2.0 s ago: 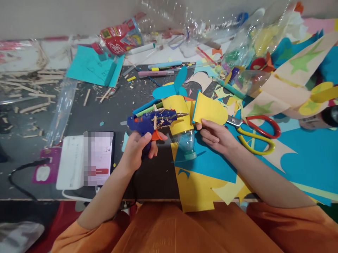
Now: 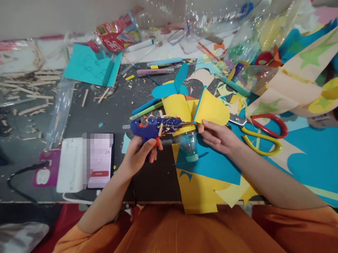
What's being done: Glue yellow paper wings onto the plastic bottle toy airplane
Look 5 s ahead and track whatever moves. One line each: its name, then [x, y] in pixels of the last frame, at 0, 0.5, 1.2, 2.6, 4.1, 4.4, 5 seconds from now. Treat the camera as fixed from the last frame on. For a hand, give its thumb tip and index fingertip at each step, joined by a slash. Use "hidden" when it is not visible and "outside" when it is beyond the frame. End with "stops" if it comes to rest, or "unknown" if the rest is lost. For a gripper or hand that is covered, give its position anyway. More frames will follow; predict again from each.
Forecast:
blue hot glue gun: [152, 127] [152, 127] [151, 127] [149, 127] [146, 126] [145, 125] [143, 125]
yellow paper wing with blue edge: [211, 110] [211, 110] [209, 112] [207, 117] [205, 119] stops
left hand: [157, 136]/[161, 150] [156, 136]/[158, 150] [155, 138]/[157, 152] [153, 137]/[155, 151] [151, 137]/[150, 153] stops
right hand: [201, 120]/[199, 134] [201, 121]/[199, 134] [199, 125]/[198, 138] [198, 130]/[200, 142] [198, 133]/[201, 146] stops

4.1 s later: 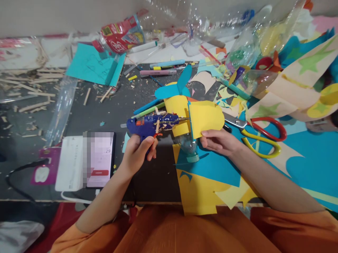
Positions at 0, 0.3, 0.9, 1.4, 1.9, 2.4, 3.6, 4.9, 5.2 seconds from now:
blue hot glue gun: [148, 126] [147, 125] [145, 125] [144, 124] [143, 123] [141, 123] [116, 117] [116, 107] [116, 107]
yellow paper wing with blue edge: [206, 120] [206, 120] [205, 122] [205, 123] [204, 124] [203, 124] [204, 123] [196, 167] [139, 119]
left hand: [153, 136]/[151, 152] [152, 136]/[150, 153] [151, 136]/[149, 150] [151, 135]/[148, 150] [150, 135]/[148, 150] [149, 133]/[146, 148] [121, 121]/[130, 122] [202, 166]/[200, 166] [139, 118]/[139, 119]
right hand: [199, 134]/[202, 147] [200, 134]/[202, 147] [200, 136]/[203, 149] [200, 137]/[204, 150] [200, 138]/[204, 150] [201, 139]/[205, 151] [204, 137]/[213, 148] [211, 176]/[226, 173] [211, 117]/[213, 133]

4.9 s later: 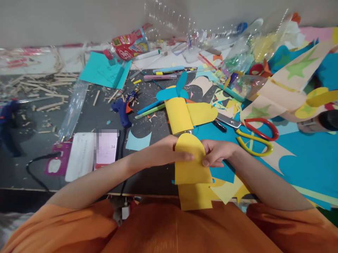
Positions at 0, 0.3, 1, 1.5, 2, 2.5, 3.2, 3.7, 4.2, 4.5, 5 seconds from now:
yellow paper wing with blue edge: [191, 160] [142, 117] [142, 118] [137, 117] [147, 121] [151, 121] [152, 121] [153, 121] [153, 121] [153, 121] [150, 121]
plastic bottle toy airplane: [178, 115] [178, 115] [179, 115] [179, 116] [185, 119] [182, 119] [182, 119] [182, 119] stops
left hand: [195, 158]/[194, 159] [142, 116]/[142, 117] [138, 123]/[135, 113] [134, 124]/[131, 113] [144, 125]/[142, 111] [149, 125]/[151, 116] [150, 125]/[154, 120] [150, 126]/[155, 122] [151, 126]/[155, 121] [152, 126]/[156, 125] [159, 128]/[161, 131]
right hand: [203, 167]/[218, 167] [205, 117]/[208, 131] [198, 116]/[204, 129] [191, 115]/[190, 112] [197, 123]/[193, 119] [195, 122]/[194, 111] [197, 122]/[193, 113] [196, 121]/[192, 113] [196, 122]/[192, 116] [197, 121]/[192, 117] [196, 125]/[194, 133]

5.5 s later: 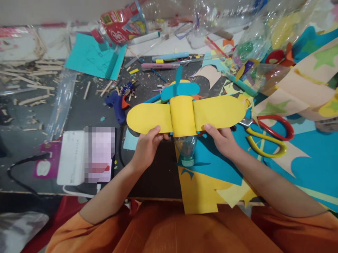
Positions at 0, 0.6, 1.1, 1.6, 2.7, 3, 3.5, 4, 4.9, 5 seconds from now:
yellow paper wing with blue edge: [150, 118] [150, 118] [157, 118] [156, 122] [153, 124] [152, 124] [147, 122] [157, 121] [162, 121] [163, 122]
left hand: [161, 127]/[162, 133] [164, 127]/[164, 130] [165, 128]/[164, 131] [164, 130]/[160, 137] [165, 131]/[161, 140] [165, 131]/[161, 135] [157, 123]/[160, 129] [152, 122]/[141, 102] [167, 132]/[170, 113] [167, 132]/[169, 112]
right hand: [205, 125]/[196, 131] [202, 126]/[198, 131] [199, 126]/[190, 125] [190, 138]/[188, 127] [191, 138]/[186, 130] [190, 138]/[188, 132] [197, 132]/[196, 131] [222, 117]/[248, 91] [197, 130]/[190, 114] [196, 131]/[189, 114]

